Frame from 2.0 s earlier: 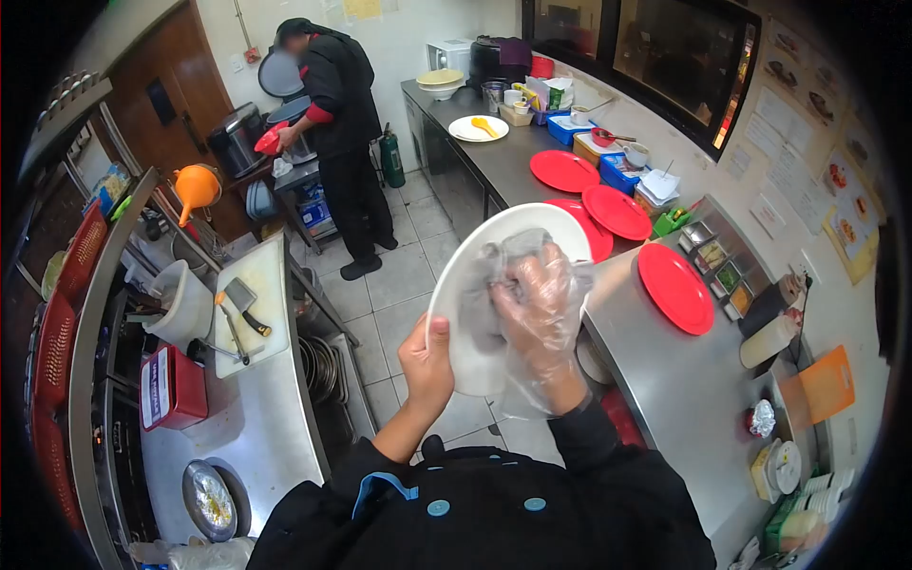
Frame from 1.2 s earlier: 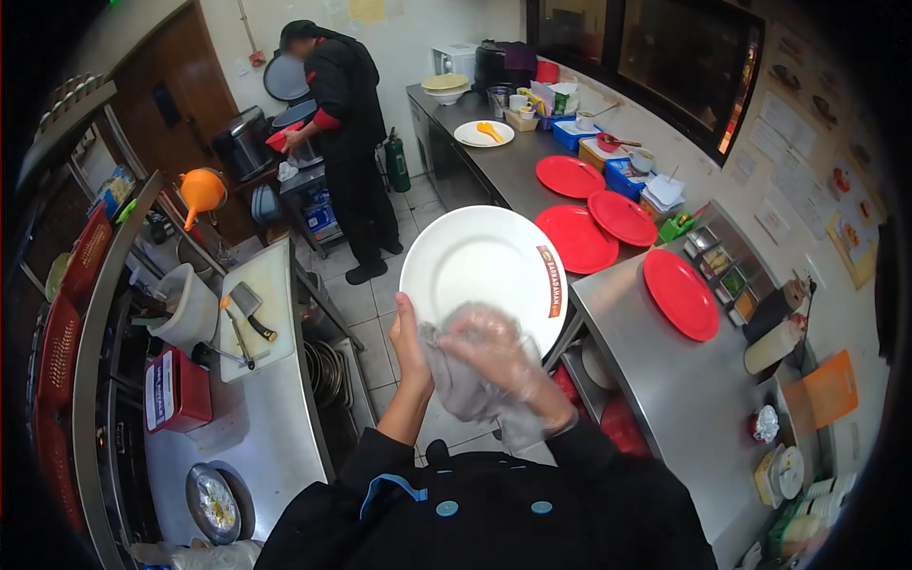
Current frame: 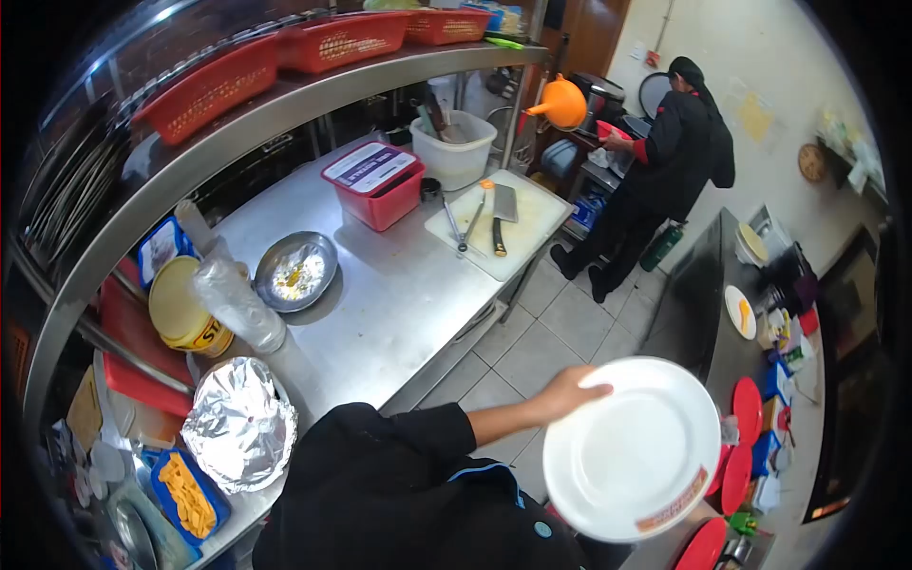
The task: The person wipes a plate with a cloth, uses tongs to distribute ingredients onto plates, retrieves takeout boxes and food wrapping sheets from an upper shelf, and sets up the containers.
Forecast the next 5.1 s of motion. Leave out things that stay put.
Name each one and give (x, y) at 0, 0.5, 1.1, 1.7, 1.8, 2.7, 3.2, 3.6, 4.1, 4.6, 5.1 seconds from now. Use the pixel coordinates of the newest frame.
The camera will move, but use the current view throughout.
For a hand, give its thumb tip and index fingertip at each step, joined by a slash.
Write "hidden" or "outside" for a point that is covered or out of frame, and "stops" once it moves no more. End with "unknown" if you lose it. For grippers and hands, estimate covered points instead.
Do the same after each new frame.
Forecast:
white plate with red logo: (631, 449) (416, 227) (274, 204) hidden hidden hidden hidden hidden hidden hidden hidden
gray cloth: (614, 443) (558, 412) (553, 403) (541, 444) (539, 468) outside hidden hidden hidden hidden hidden
left hand: (612, 389)/(606, 384) (360, 256)/(365, 255) (293, 203)/(291, 206) (563, 366)/(574, 363) (570, 416)/(580, 417) outside outside (701, 542)/(703, 541) (745, 429)/(751, 427) unknown
right hand: (658, 463)/(673, 450) (586, 373)/(571, 364) (569, 364)/(562, 356) (598, 434)/(588, 427) (598, 464)/(590, 457) unknown

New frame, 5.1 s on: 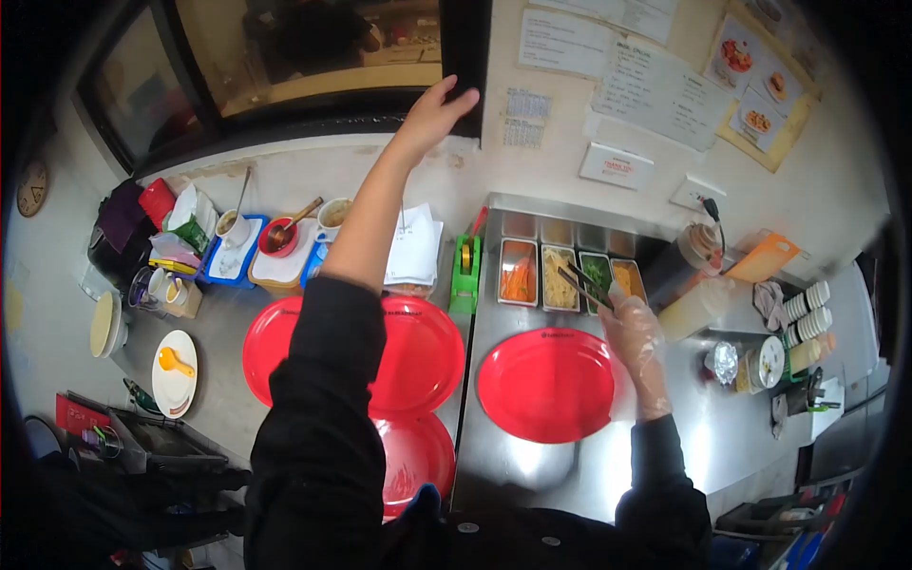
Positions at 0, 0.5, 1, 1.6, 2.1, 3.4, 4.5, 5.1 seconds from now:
metal tongs: (589, 288) (584, 295) (597, 289) (627, 296) (567, 358) (563, 359) (597, 280) (413, 325)
black-framed sliding window pane: (331, 50) (305, 116) (305, 116) (305, 116) (305, 116) hidden hidden hidden
left hand: (474, 89)/(456, 80) (353, 399)/(336, 385) (331, 394)/(311, 379) (482, 394)/(474, 385) (316, 400)/(314, 389) (278, 430)/(269, 428) stops
right hand: (605, 309)/(615, 297) (597, 306)/(606, 307) (616, 304)/(620, 303) (654, 330)/(659, 312) (596, 375)/(598, 357) (586, 374)/(586, 356) (614, 298)/(622, 294) (436, 335)/(439, 324)

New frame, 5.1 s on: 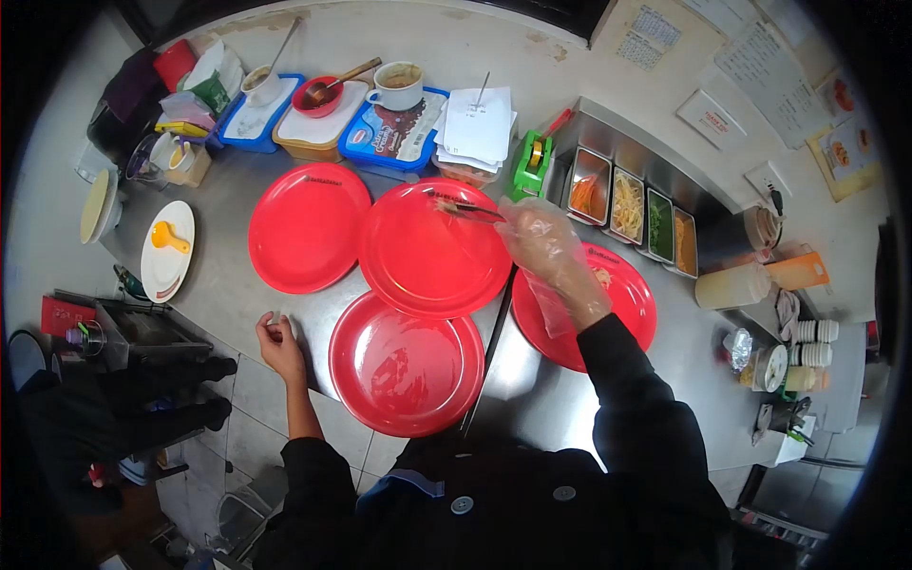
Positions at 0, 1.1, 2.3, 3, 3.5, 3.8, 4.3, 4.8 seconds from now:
metal tongs: (475, 211) (486, 229) (670, 219) (454, 216) (650, 236) (645, 227) (691, 218) (453, 324)
right hand: (505, 227)/(509, 216) (499, 246)/(505, 229) (682, 237)/(688, 243) (472, 232)/(478, 213) (666, 257)/(676, 262) (657, 242)/(663, 245) (712, 253)/(715, 248) (501, 341)/(495, 314)

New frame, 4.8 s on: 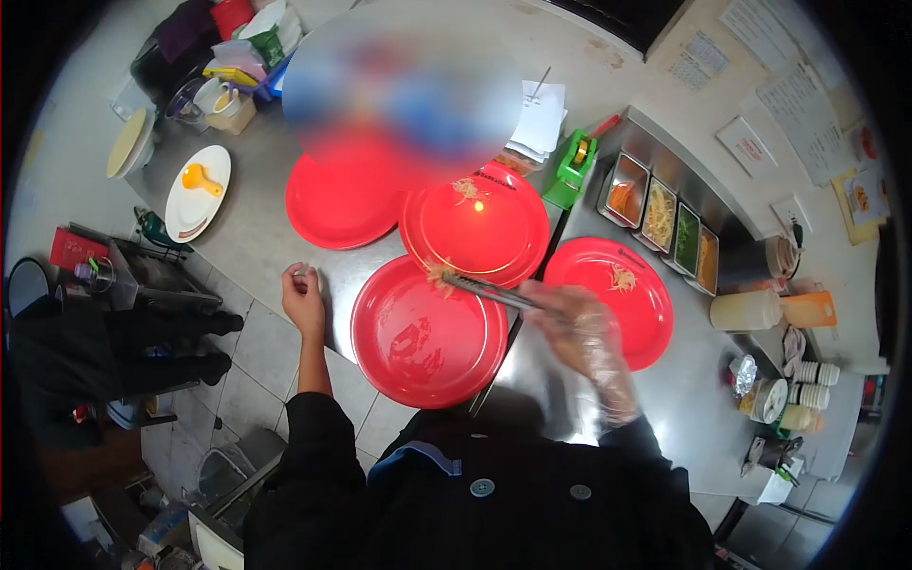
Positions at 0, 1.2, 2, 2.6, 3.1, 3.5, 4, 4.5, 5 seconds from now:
metal tongs: (492, 292) (671, 215) (705, 220) (688, 234) (684, 236) (707, 223) (556, 113) (346, 140) (362, 132)
right hand: (536, 315)/(533, 288) (673, 254)/(684, 251) (714, 242)/(715, 244) (697, 251)/(701, 255) (697, 254)/(702, 257) (717, 252)/(723, 253) (602, 147)/(612, 136) (359, 145)/(372, 139) (370, 132)/(382, 130)

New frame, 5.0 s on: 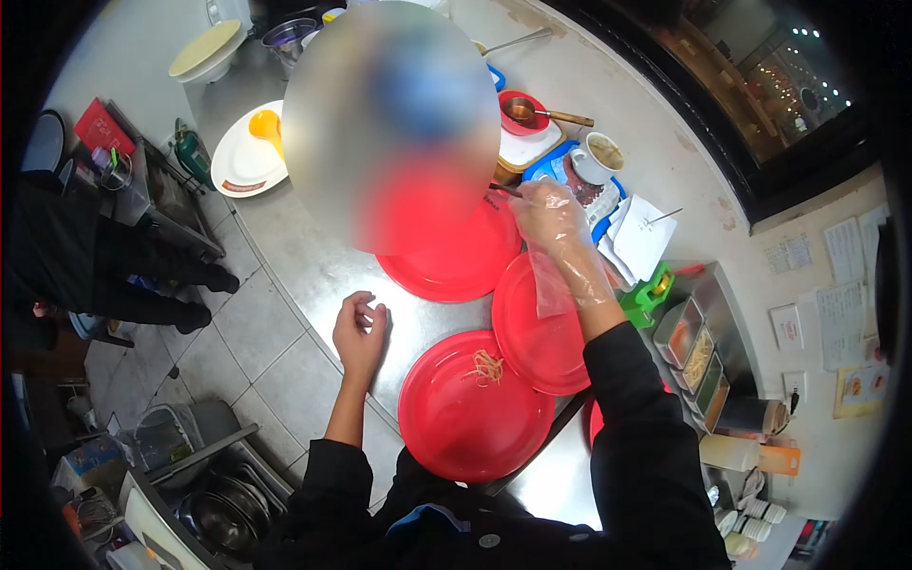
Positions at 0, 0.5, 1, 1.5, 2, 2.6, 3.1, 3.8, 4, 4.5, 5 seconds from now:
metal tongs: (506, 192) (497, 202) (751, 344) (716, 384) (742, 383) (600, 316) (730, 385) (728, 397) (707, 392) (526, 407) (724, 384)
right hand: (517, 199)/(525, 200) (510, 211)/(519, 211) (753, 368)/(756, 367) (721, 398)/(723, 401) (743, 412)/(749, 406) (608, 345)/(619, 326) (730, 407)/(735, 407) (730, 418)/(731, 419) (716, 428)/(723, 420) (546, 440)/(562, 408) (719, 416)/(722, 410)

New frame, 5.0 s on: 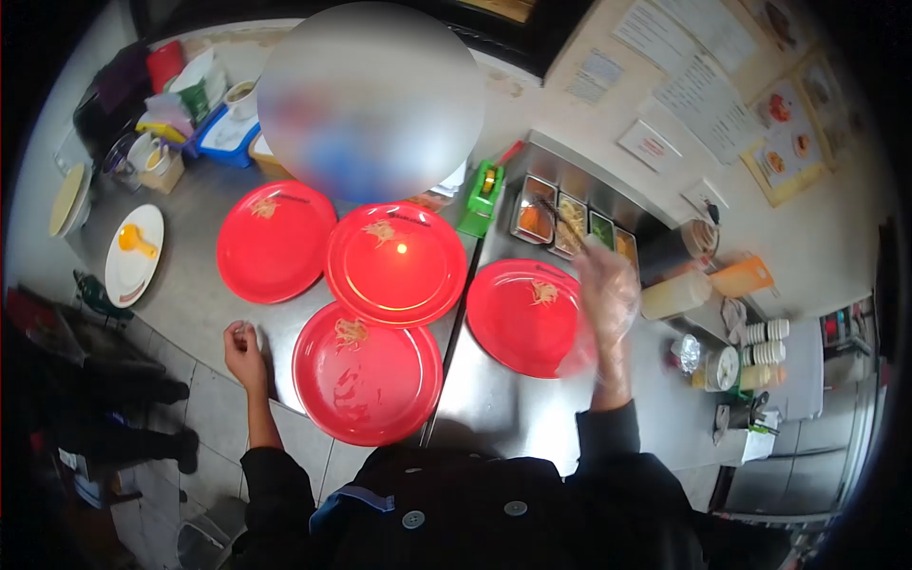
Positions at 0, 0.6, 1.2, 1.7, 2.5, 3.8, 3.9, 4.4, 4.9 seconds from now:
metal tongs: (564, 224) (603, 219) (540, 254) (371, 341) (366, 339) (437, 282) (543, 233) (576, 236) (594, 232)
right hand: (579, 257)/(586, 251) (612, 236)/(618, 240) (576, 289)/(579, 270) (406, 364)/(403, 329) (411, 368)/(409, 328) (470, 327)/(479, 293) (538, 287)/(556, 259) (563, 286)/(574, 266) (597, 273)/(615, 258)

